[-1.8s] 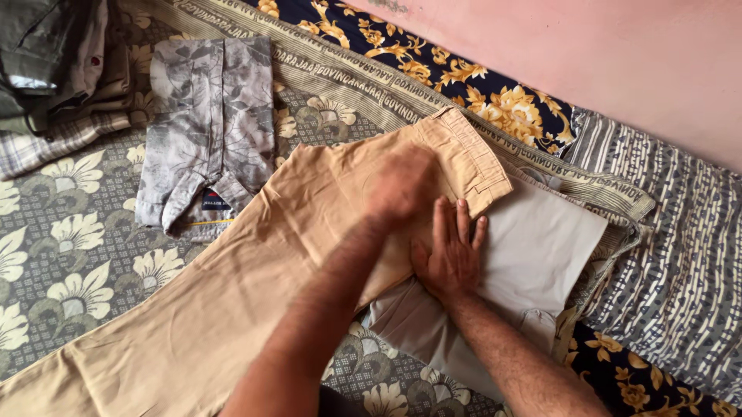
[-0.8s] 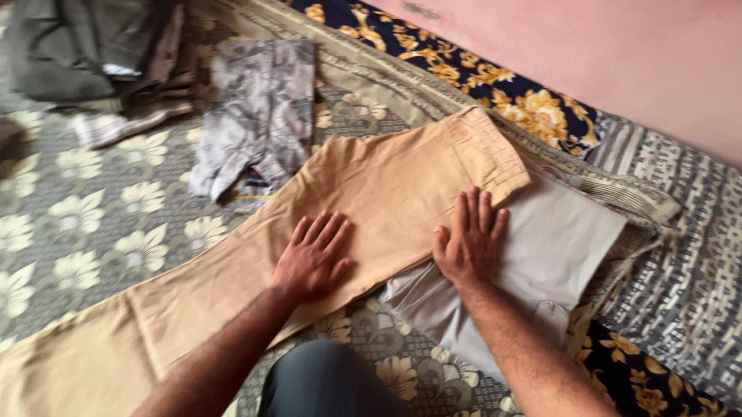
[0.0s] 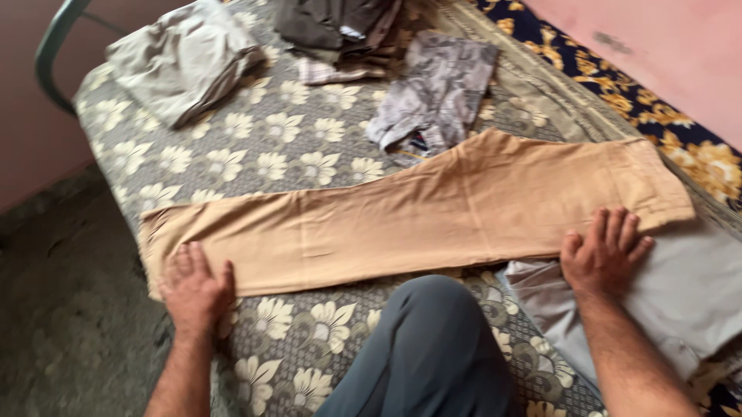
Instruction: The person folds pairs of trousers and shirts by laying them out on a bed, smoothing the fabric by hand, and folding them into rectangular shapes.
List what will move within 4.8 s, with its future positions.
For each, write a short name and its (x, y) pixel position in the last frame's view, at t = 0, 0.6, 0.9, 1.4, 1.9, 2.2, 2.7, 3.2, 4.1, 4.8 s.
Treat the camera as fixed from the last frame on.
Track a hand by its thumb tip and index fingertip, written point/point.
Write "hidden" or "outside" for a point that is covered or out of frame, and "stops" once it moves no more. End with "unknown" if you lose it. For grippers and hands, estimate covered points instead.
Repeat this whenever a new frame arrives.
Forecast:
tan trousers: (429, 220) (417, 217) (431, 214) (434, 221) (429, 220) (427, 221) (425, 218) (417, 217) (420, 203) (408, 193)
left hand: (225, 261)/(189, 241) (173, 290)/(178, 296) (155, 289)/(152, 298) (175, 293)/(179, 305) (168, 286)/(175, 291) (174, 284)/(184, 288) (131, 234)/(147, 239) (127, 117)/(135, 121) (154, 156)/(125, 162) (155, 171)/(122, 171)
right hand: (576, 234)/(602, 218) (547, 256)/(544, 227) (570, 242)/(560, 225) (627, 245)/(611, 227) (656, 241)/(655, 225) (664, 224)/(682, 216) (654, 201)/(683, 199) (577, 120)/(604, 113) (437, 153)/(452, 127) (374, 170)/(390, 141)

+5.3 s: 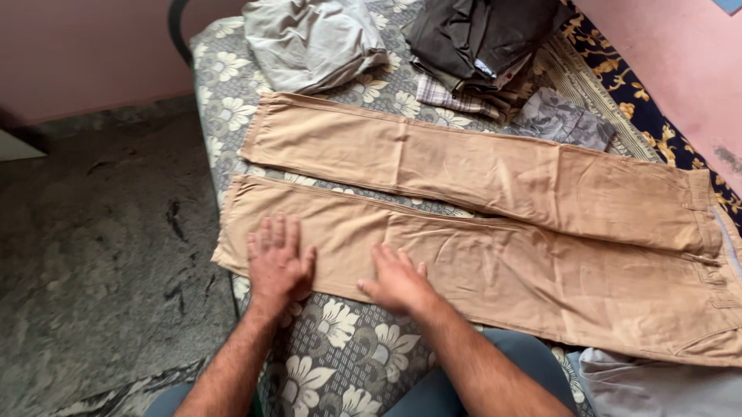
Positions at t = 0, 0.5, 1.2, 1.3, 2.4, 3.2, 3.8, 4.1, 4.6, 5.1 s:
left hand: (311, 248)/(290, 216) (261, 239)/(221, 227) (455, 301)/(444, 260) (441, 307)/(432, 264) (264, 265)/(262, 266) (238, 267)/(239, 264) (238, 260)/(242, 259) (236, 261)/(238, 263) (234, 261)/(240, 266) (250, 242)/(228, 235)
right hand: (359, 284)/(378, 242) (354, 283)/(374, 241) (534, 331)/(556, 293) (544, 339)/(561, 303) (634, 343)/(630, 327) (701, 367)/(704, 338) outside outside outside (714, 275)/(733, 268)

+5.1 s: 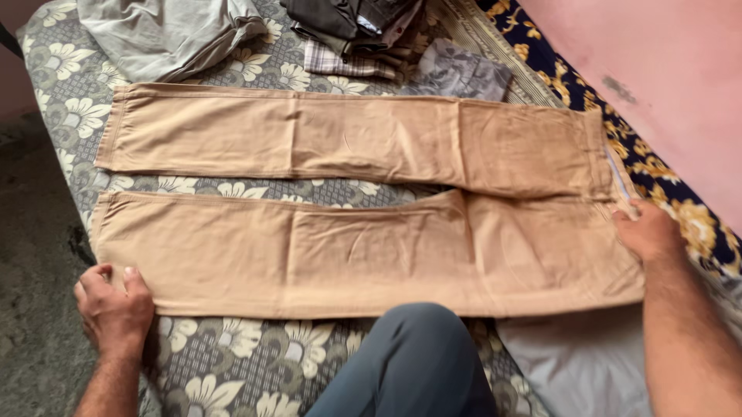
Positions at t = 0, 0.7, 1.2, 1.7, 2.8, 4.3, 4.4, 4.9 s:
left hand: (130, 273)/(103, 270) (79, 243)/(73, 254) (75, 242)/(69, 253) (88, 220)/(82, 234) (129, 163)/(113, 169) (122, 124)/(106, 114) (126, 122)/(108, 114) (334, 155)/(319, 124)
right hand: (617, 213)/(633, 204) (607, 184)/(633, 193) (617, 181)/(640, 187) (586, 187)/(628, 179) (478, 206)/(473, 175) (397, 191)/(415, 160) stops

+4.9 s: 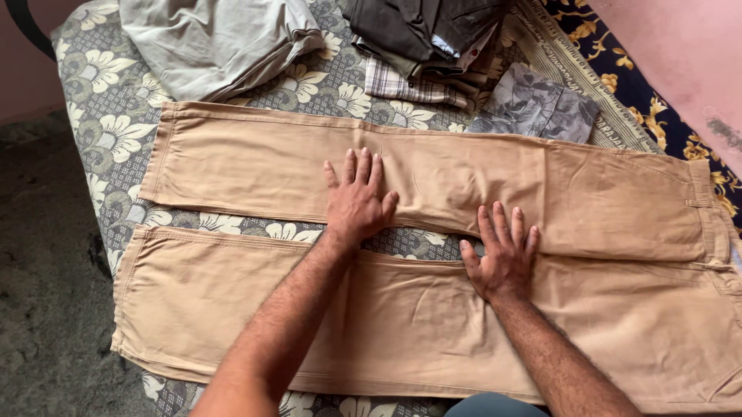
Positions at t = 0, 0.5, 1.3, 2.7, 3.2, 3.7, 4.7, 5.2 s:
left hand: (392, 192)/(375, 155) (272, 156)/(240, 126) (142, 167)/(132, 180) (442, 177)/(447, 195) (437, 194)/(426, 157) (288, 154)/(258, 122) (378, 164)/(371, 131) (234, 141)/(200, 115)

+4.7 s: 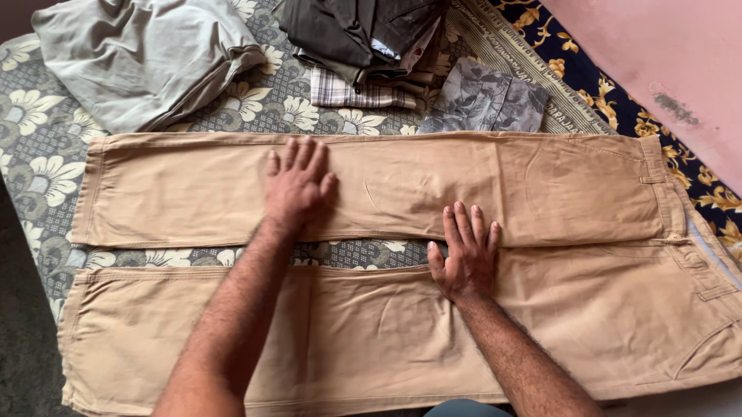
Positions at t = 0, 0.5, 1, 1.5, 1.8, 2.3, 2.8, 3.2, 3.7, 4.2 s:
tan trousers: (425, 285) (425, 285) (425, 285) (425, 285) (425, 285) (425, 285) (425, 285) (417, 281) (419, 291) (418, 309)
left hand: (334, 174)/(323, 141) (180, 167)/(142, 144) (362, 174)/(365, 146) (424, 198)/(407, 161) (349, 183)/(326, 148) (193, 172)/(154, 146) (244, 327)/(221, 290) (101, 366)/(103, 388) (97, 369)/(90, 373) (335, 370)/(305, 326)
right hand: (434, 243)/(451, 207) (434, 243)/(451, 208) (435, 241)/(463, 204) (439, 243)/(472, 206) (438, 244)/(466, 207) (434, 243)/(459, 207) (414, 244)/(445, 209) (318, 344)/(345, 288) (431, 346)/(438, 288) (512, 414)/(535, 378)

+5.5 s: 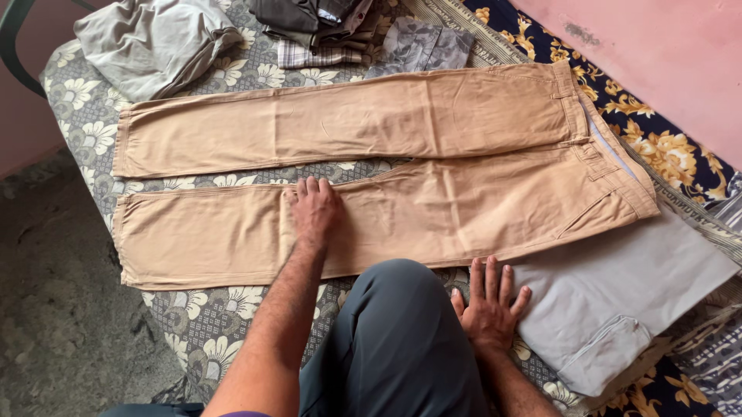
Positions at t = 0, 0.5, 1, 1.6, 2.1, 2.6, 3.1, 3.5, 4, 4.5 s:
left hand: (337, 192)/(325, 181) (336, 192)/(335, 180) (400, 210)/(397, 179) (265, 216)/(243, 191) (158, 257)/(124, 262) (213, 257)/(178, 239) (186, 273)/(147, 267) (169, 259)/(122, 257) (222, 229)/(201, 205) (167, 209)/(139, 196)
right hand: (455, 293)/(479, 257) (455, 291)/(479, 257) (454, 291)/(477, 257) (453, 292)/(477, 259) (455, 293)/(478, 260) (458, 291)/(480, 257) (458, 294)/(480, 257) (463, 290)/(479, 255) (479, 281)/(485, 255) (488, 273)/(492, 251)

